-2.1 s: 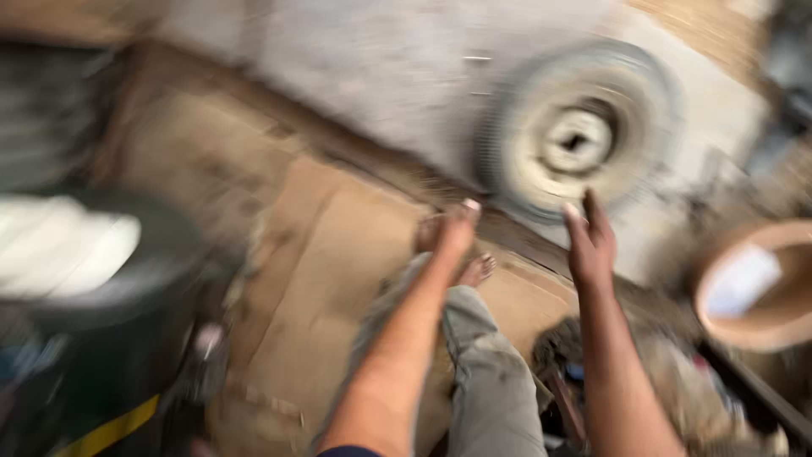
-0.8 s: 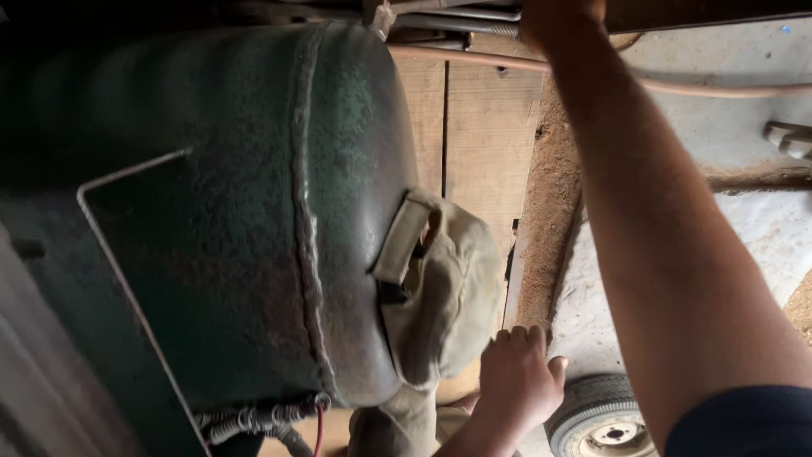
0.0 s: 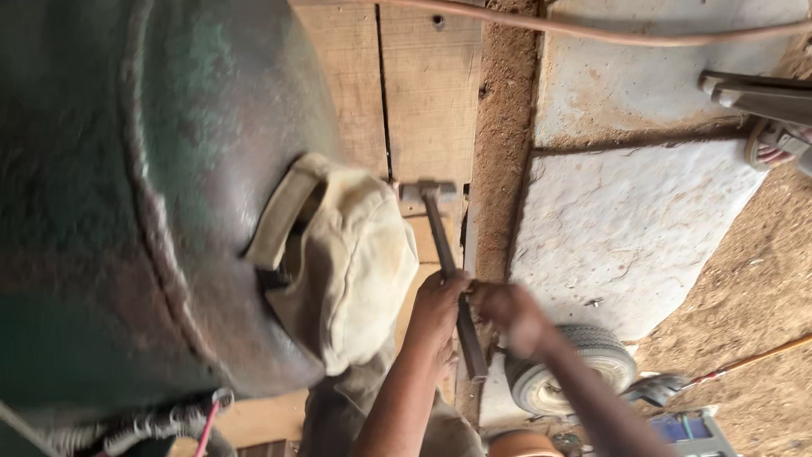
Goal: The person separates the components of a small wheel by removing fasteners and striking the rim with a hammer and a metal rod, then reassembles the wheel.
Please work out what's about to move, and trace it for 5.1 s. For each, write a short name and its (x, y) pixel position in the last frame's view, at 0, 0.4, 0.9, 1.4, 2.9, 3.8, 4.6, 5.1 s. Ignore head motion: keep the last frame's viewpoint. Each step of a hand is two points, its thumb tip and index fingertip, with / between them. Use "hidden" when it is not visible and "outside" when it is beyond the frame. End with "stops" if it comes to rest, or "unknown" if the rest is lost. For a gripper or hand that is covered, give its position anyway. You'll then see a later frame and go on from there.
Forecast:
metal-handled hammer: (447, 258) (459, 277) (435, 276) (437, 263) outside (598, 435) (618, 440) (610, 439)
metal rod with chisel tip: hidden hidden hidden hidden outside outside (609, 433) (616, 450)
left hand: (468, 281)/(473, 290) (464, 338)/(444, 336) (436, 328)/(416, 314) (442, 334)/(420, 307) outside outside outside/(595, 437) outside/(604, 456)
right hand: (485, 281)/(472, 285) outside outside unknown

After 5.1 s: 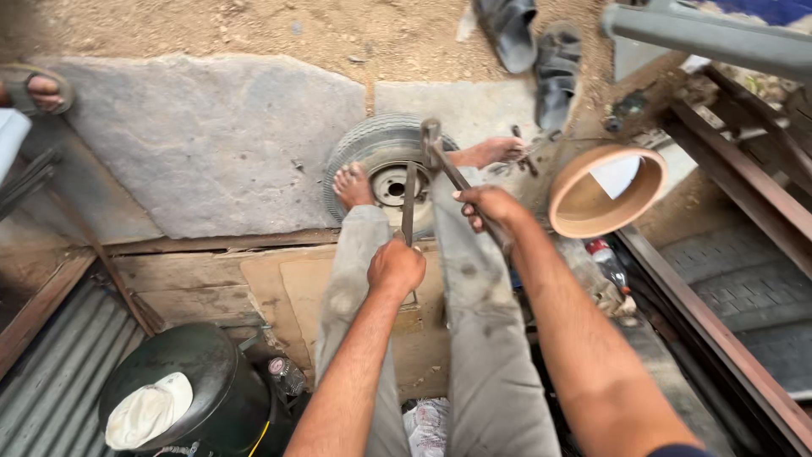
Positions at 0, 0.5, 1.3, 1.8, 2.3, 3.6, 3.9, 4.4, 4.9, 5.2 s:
metal-handled hammer: (461, 182) (512, 199) (603, 247) (591, 259) (795, 368) (541, 277) (572, 244) (527, 209) (536, 203) (541, 199)
metal rod with chisel tip: (409, 228) (429, 196) (473, 161) (476, 175) (469, 166) (467, 173) (442, 159) (438, 151) (434, 151) (434, 157)
left hand: (413, 253)/(403, 249) (453, 220)/(437, 198) (520, 163)/(498, 148) (537, 192)/(516, 189) (498, 174)/(525, 158) (506, 179)/(521, 158) (478, 154)/(475, 151) (477, 143)/(459, 138) (473, 140)/(459, 142) (468, 142)/(458, 138)
right hand: (455, 195)/(458, 199) (507, 217)/(502, 212) (569, 295)/(572, 314) (564, 301)/(561, 322) (671, 303)/(673, 308) (523, 321)/(519, 322) (548, 313)/(545, 307) (523, 259)/(521, 255) (632, 260)/(636, 255) (514, 261)/(512, 259)

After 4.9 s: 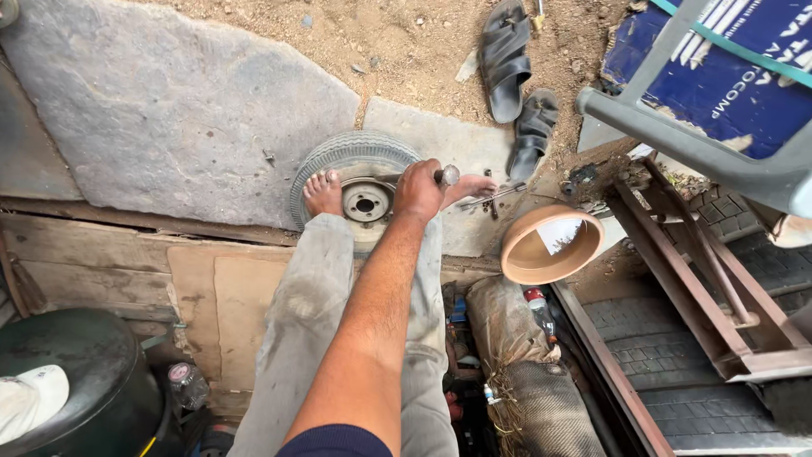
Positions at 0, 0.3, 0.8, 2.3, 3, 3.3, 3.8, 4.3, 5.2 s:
metal-handled hammer: (504, 245) (509, 243) (421, 255) (423, 289) (418, 307) (434, 310) (418, 310) (426, 304) (401, 254)
metal rod with chisel tip: (416, 178) (415, 183) (321, 175) (373, 317) (392, 341) (411, 336) (397, 340) (405, 333) (374, 287)
left hand: (455, 176)/(441, 174) (450, 176)/(441, 170) (346, 152)/(345, 165) (392, 310)/(379, 311) (408, 411)/(405, 379) (364, 320)/(361, 291) (388, 188)/(368, 185) (385, 204)/(367, 196) (389, 332)/(386, 327)
right hand: (589, 312)/(593, 308) (475, 297)/(474, 295) (404, 271)/(410, 270) (404, 294)/(406, 299) (404, 317)/(401, 299) (416, 324)/(416, 311) (404, 335)/(406, 323) (409, 326)/(413, 315) (380, 277)/(380, 264)

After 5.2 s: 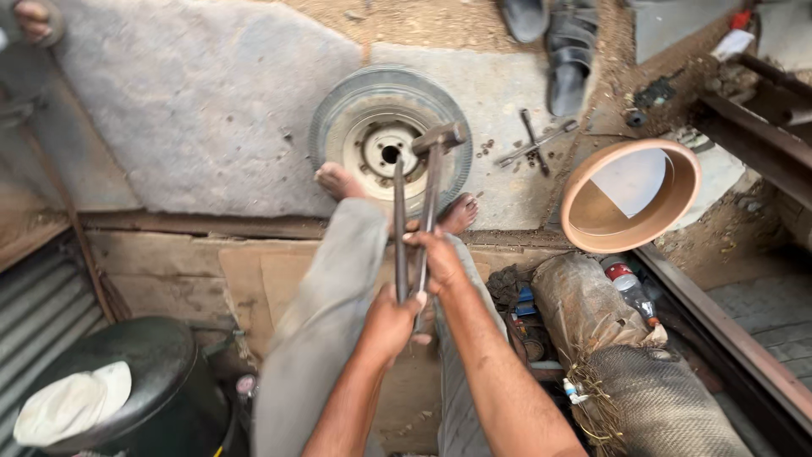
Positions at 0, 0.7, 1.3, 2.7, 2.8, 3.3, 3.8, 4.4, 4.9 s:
metal-handled hammer: (430, 209) (424, 248) (456, 194) (614, 114) (632, 140) (763, 16) outside (523, 144) (442, 185)
metal rod with chisel tip: (401, 248) (355, 214) (386, 164) (434, 89) (442, 83) (416, 65) (404, 70) (366, 71) (291, 177)
left hand: (422, 297)/(419, 293) (358, 239)/(356, 236) (391, 182)/(396, 191) (474, 63)/(472, 50) (472, 63)/(471, 47) (476, 37)/(447, 40) (432, 39)/(419, 38) (379, 36)/(368, 45) (302, 144)/(287, 145)
right hand: (408, 237)/(408, 224) (407, 253)/(402, 250) (443, 213)/(437, 219) (581, 185)/(587, 190) (607, 198)/(615, 209) outside (754, 71)/(794, 65) (506, 210)/(506, 203) (430, 199)/(430, 205)

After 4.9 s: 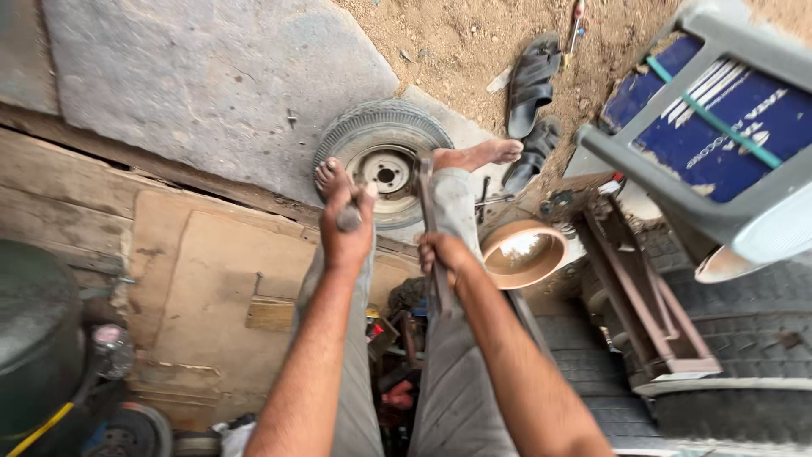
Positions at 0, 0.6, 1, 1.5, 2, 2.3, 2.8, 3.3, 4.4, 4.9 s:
metal-handled hammer: (433, 231) (443, 160) (449, 160) (439, 159) (429, 171) (433, 163) (436, 141) (429, 156) (683, 172) (673, 210)
metal rod with chisel tip: (351, 209) (343, 253) (381, 257) (351, 256) (361, 263) (353, 283) (341, 258) (399, 191) (427, 142) (430, 132)
left hand: (372, 189)/(354, 181) (362, 241)/(355, 239) (399, 246)/(389, 244) (372, 250)/(363, 249) (380, 260)/(372, 254) (375, 279)/(365, 276) (369, 257)/(354, 251) (435, 209)/(420, 204) (456, 136)/(455, 121) (452, 128)/(449, 118)
right hand: (420, 237)/(419, 243) (451, 172)/(454, 193) (466, 178)/(465, 189) (454, 176)/(453, 179) (432, 216)/(436, 210) (432, 203)/(438, 202) (441, 157)/(446, 174) (414, 170)/(420, 178) (642, 173)/(640, 212) (556, 193)/(557, 214)

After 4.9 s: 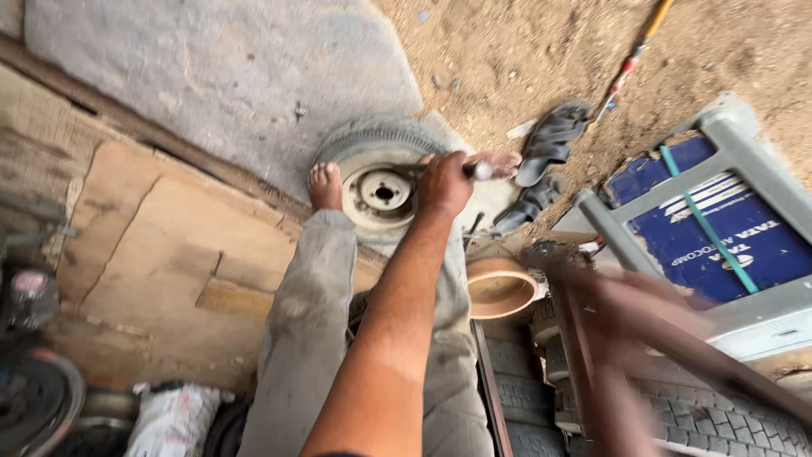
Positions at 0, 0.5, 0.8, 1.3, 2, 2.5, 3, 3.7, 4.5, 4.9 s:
metal-handled hammer: (672, 340) (600, 283) (653, 322) (494, 297) (495, 330) (449, 273) (442, 231) (453, 224) (447, 230) (449, 231)
metal rod with chisel tip: (443, 170) (433, 178) (435, 168) (415, 191) (423, 260) (412, 309) (368, 323) (415, 356) (364, 317) (374, 332)
left hand: (466, 173)/(465, 161) (456, 170)/(457, 162) (452, 162)/(451, 160) (461, 200)/(470, 194) (431, 280)/(434, 260) (433, 333)/(426, 320) (393, 343)/(376, 339) (428, 370)/(421, 363) (387, 339)/(371, 332) (388, 357)/(375, 347)
right hand: (563, 286)/(559, 304) (549, 328)/(552, 340) (651, 317)/(639, 318) (479, 335)/(488, 344) (475, 348)/(474, 359) (432, 269)/(433, 278) (437, 258)/(437, 257) (446, 251)/(451, 244) (443, 262)/(447, 250) (445, 266)/(449, 251)

